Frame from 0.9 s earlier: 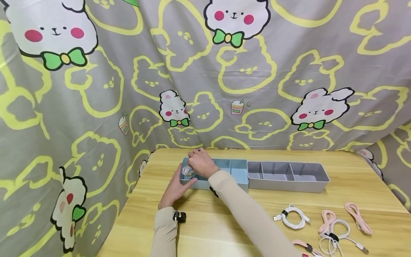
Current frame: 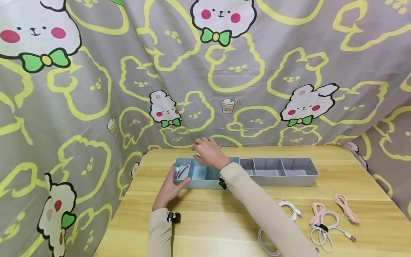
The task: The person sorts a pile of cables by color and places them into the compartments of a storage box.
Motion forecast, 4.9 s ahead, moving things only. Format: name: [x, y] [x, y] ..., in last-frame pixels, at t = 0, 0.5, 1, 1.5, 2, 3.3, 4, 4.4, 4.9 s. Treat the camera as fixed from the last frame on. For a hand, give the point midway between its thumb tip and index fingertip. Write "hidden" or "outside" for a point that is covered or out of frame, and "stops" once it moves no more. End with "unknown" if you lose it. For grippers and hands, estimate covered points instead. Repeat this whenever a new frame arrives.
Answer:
white coiled cable with black strap: [290, 209] [290, 209] [290, 209] [290, 209] [290, 209] [290, 209] [290, 209] [280, 215] [281, 213]
right hand: [192, 154] [210, 148] [231, 146] [247, 153] [265, 166] [281, 196] [283, 211] stops

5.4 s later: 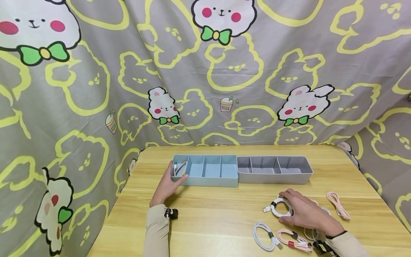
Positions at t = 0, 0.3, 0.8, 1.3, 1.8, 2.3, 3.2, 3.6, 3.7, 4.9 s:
white coiled cable with black strap: [281, 207] [282, 206] [284, 203] [285, 201] [285, 197] [285, 194] [285, 188] [284, 186] [284, 184] [280, 174]
right hand: [279, 209] [280, 208] [282, 205] [283, 202] [284, 199] [285, 196] [284, 189] [284, 186] [283, 185] [280, 175]

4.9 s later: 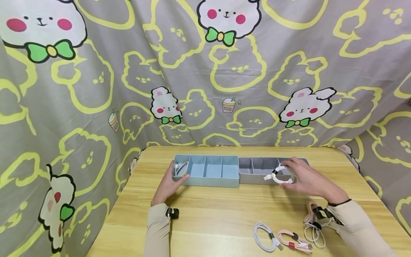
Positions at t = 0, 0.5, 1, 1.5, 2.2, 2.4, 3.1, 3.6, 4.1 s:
white coiled cable with black strap: [282, 175] [279, 170] [276, 166] [273, 162] [268, 159] [265, 158] [256, 159] [251, 162] [243, 167]
right hand: [282, 176] [279, 171] [277, 166] [274, 163] [269, 159] [267, 158] [258, 158] [253, 162] [250, 161]

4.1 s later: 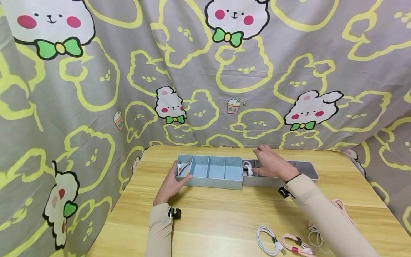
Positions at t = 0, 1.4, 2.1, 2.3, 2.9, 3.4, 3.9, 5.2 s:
right hand: [254, 163] [265, 163] [281, 159] [285, 158] [302, 156] [318, 162] [329, 173] [336, 208]

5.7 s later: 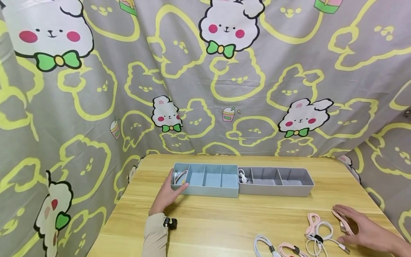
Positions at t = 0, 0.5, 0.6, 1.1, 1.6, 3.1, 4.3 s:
pink bundled cable: [342, 222] [343, 221] [342, 220] [342, 221] [345, 221] [332, 205] [323, 193]
right hand: [337, 222] [342, 222] [342, 222] [343, 221] [345, 220] [334, 205] [324, 193]

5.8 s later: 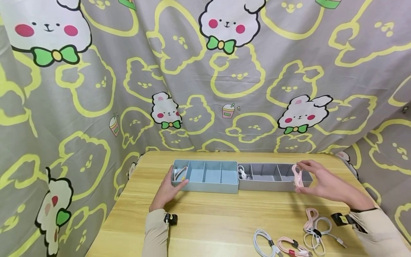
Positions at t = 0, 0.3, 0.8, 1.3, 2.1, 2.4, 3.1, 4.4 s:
pink bundled cable: [297, 176] [290, 175] [282, 173] [274, 172] [262, 170] [257, 169] [246, 168] [223, 169]
right hand: [298, 177] [290, 176] [281, 174] [273, 173] [261, 170] [256, 169] [244, 167] [220, 169]

